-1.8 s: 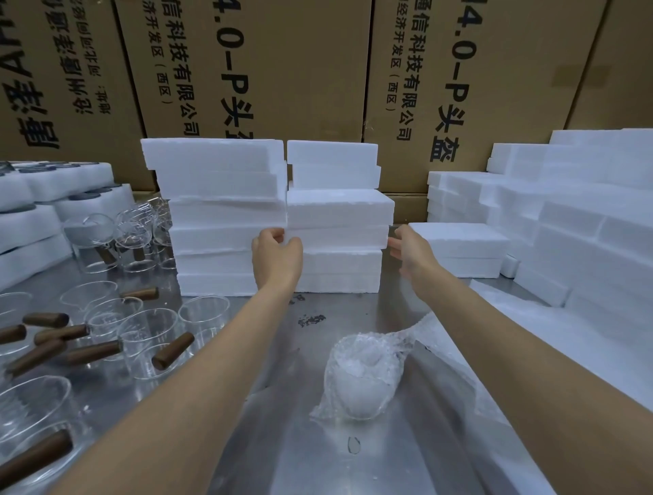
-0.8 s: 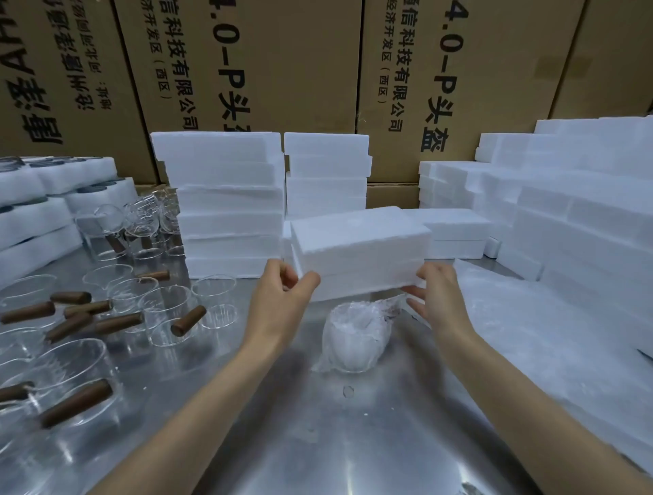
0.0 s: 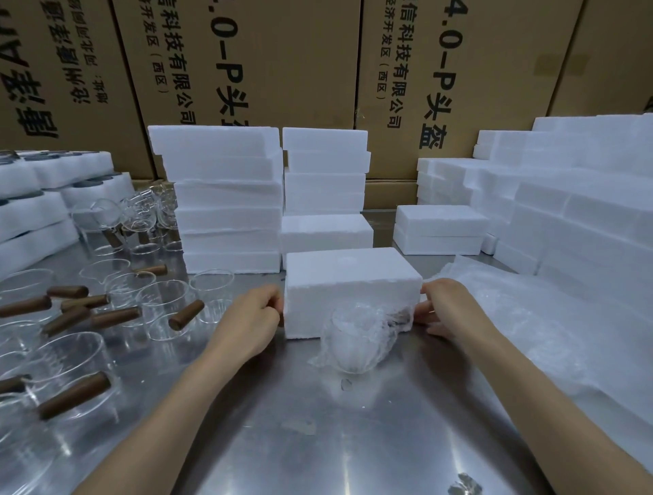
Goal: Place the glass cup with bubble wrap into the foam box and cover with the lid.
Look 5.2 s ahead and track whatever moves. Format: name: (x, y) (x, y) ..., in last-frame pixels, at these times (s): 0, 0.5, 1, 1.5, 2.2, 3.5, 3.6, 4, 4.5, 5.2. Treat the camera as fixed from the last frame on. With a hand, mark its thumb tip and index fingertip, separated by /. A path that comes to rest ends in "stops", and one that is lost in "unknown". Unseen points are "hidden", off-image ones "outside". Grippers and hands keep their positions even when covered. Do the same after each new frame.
white foam box base: (349, 314) (356, 304) (356, 304) (356, 304) (356, 304) (356, 304) (356, 304) (357, 331) (356, 333) (356, 336)
white foam lid: (352, 276) (354, 276) (412, 220) (418, 221) (420, 220) (361, 264) (355, 266) (349, 275) (351, 282) (353, 286)
bubble-wrapped glass cup: (358, 337) (358, 337) (358, 337) (362, 332) (338, 276) hidden hidden hidden hidden hidden
left hand: (257, 320)/(273, 317) (269, 286)/(288, 275) (335, 288)/(324, 239) (389, 359)/(384, 287) (342, 294)/(351, 254) (271, 238)/(286, 249) (289, 240)/(312, 245) (299, 263)/(299, 265) (303, 269)/(301, 266) (304, 265)/(319, 273)
right hand: (418, 300)/(407, 305) (417, 246)/(400, 263) (446, 255)/(432, 248) (443, 258)/(431, 249) (445, 258)/(430, 251) (412, 252)/(413, 257) (410, 252)/(411, 255) (403, 258)/(405, 268) (404, 260)/(402, 274) (406, 269)/(409, 281)

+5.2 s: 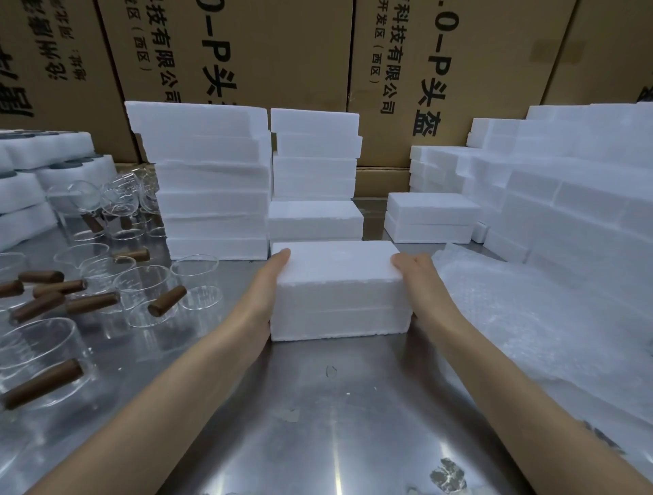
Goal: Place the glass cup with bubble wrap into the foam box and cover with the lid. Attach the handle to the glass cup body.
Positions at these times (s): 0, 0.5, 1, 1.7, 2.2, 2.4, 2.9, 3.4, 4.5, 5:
white foam box base: (341, 322) (357, 301) (442, 178) (437, 190) stops
white foam lid: (340, 272) (350, 258) (439, 145) (436, 166) stops
glass cup with wooden handle: (197, 282) (197, 282) (197, 282) (197, 282) (197, 282) (197, 282) (197, 282) (197, 282) (300, 297) (333, 291)
left hand: (290, 250)/(306, 259) (324, 250)/(330, 254) (404, 128)/(408, 146) (397, 157)/(417, 170) (426, 178)/(410, 180) (429, 172)/(406, 172) (364, 233)/(344, 216) (304, 298)/(301, 269) (327, 300)/(290, 247) (342, 314)/(346, 245)
right hand: (395, 256)/(397, 268) (406, 239)/(404, 248) (480, 140)/(478, 155) (481, 150)/(479, 169) (493, 152)/(484, 184) (498, 146)/(489, 177) (465, 169)/(473, 186) (325, 305)/(315, 305) (359, 273)/(345, 279) (363, 253)/(354, 256)

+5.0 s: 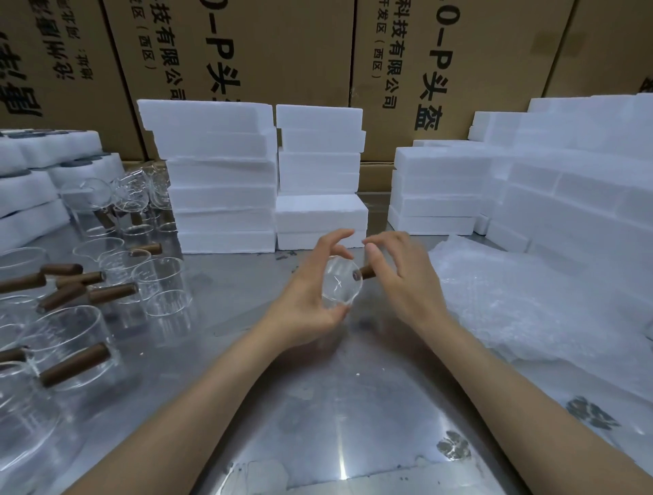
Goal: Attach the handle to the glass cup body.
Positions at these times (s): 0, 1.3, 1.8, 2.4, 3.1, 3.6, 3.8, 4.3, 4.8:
glass cup with wooden handle: (341, 280) (348, 277) (351, 275) (335, 283) (340, 275) (338, 270) (341, 276) (364, 265) (346, 272)
left hand: (350, 302)/(354, 234) (336, 250)/(356, 244) (360, 302)/(355, 251) (365, 259)/(346, 262) (361, 256)/(335, 224) (369, 254)/(348, 249) (351, 238)/(352, 250) (360, 283)/(370, 233) (382, 275)/(349, 251)
right hand: (370, 243)/(360, 247) (388, 241)/(377, 283) (388, 247)/(378, 286) (374, 250)/(367, 292) (369, 261)/(374, 299) (359, 270)/(368, 303) (362, 278)/(371, 303) (368, 276)/(386, 298) (364, 283)/(374, 306)

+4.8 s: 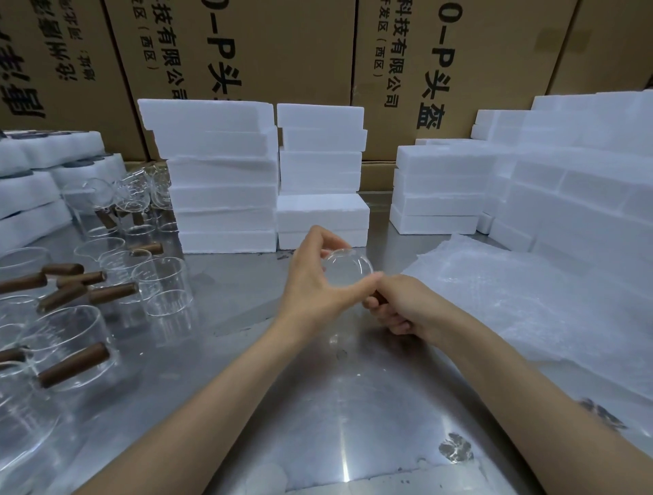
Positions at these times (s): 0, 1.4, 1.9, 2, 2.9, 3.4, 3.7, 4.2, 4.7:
glass cup with wooden handle: (347, 272) (345, 282) (318, 256) (316, 255) (334, 251) (345, 240) (335, 245) (352, 251) (356, 246)
left hand: (383, 274)/(349, 250) (360, 312)/(362, 268) (341, 261)/(328, 243) (334, 256)/(324, 240) (345, 271)/(319, 226) (356, 275)/(316, 203) (350, 265)/(324, 216) (358, 280)/(339, 210) (353, 274)/(339, 223)
right hand: (365, 283)/(375, 305) (363, 325)/(384, 313) (369, 244)/(381, 274) (369, 242)/(368, 265) (364, 238)/(372, 243) (358, 253)/(340, 254) (349, 250)/(331, 253) (351, 257)/(355, 244) (366, 245)/(346, 246)

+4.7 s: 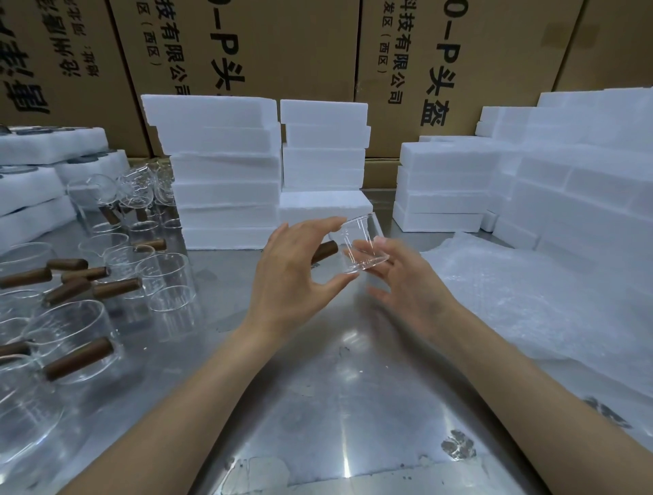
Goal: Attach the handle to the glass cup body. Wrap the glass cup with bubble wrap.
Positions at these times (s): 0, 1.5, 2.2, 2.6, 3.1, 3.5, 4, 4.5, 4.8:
glass cup with wooden handle: (359, 243) (348, 242) (338, 276) stops
bubble wrap sheet: (515, 292) (515, 292) (515, 292) (515, 292) (529, 291) (529, 292) (408, 232) (356, 278) (361, 262)
left hand: (356, 271)/(343, 220) (349, 250)/(321, 210) (343, 282)/(332, 249) (356, 287)/(337, 252) (353, 279)/(326, 241) (353, 275)/(327, 239) (318, 229)/(347, 244) (315, 254)/(320, 235) (297, 236)/(309, 221)
right hand: (370, 242)/(349, 243) (361, 252)/(345, 242) (377, 266)/(377, 261) (403, 256)/(408, 234) (468, 272)/(463, 254) (475, 270)/(460, 252) (362, 255)/(327, 239) (357, 251)/(344, 241) (430, 223)/(437, 213)

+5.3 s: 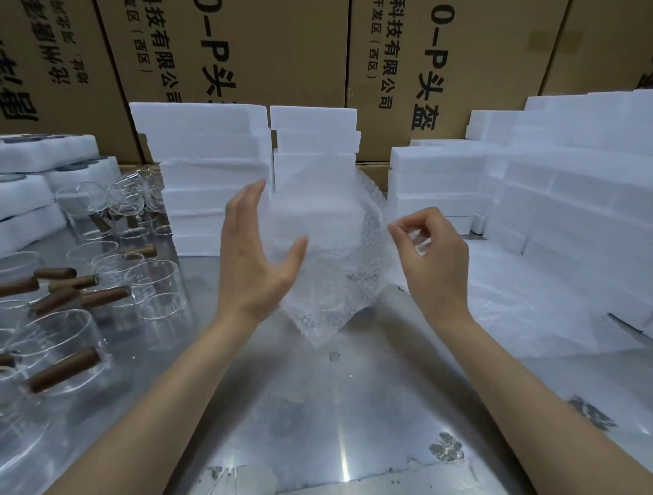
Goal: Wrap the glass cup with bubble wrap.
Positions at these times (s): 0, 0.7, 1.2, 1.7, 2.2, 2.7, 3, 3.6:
glass cup with wooden handle: hidden hidden (325, 282) (373, 223) (401, 209) (400, 211) (373, 210) (323, 258)
bubble wrap sheet: (326, 250) (323, 288) (254, 261) (334, 228) (331, 226) (321, 285) (323, 291) (317, 272)
left hand: (305, 233)/(266, 184) (336, 238)/(321, 234) (202, 193)/(198, 203) (303, 244)/(296, 211) (281, 227)/(279, 225) (351, 324)/(336, 319) (321, 277)/(321, 297) (301, 232)/(307, 235)
right hand: (391, 221)/(397, 228) (335, 256)/(364, 263) (346, 267)/(348, 271) (391, 240)/(387, 257) (418, 229)/(404, 244) (417, 229)/(410, 238) (392, 226)/(389, 240) (352, 263)/(360, 268)

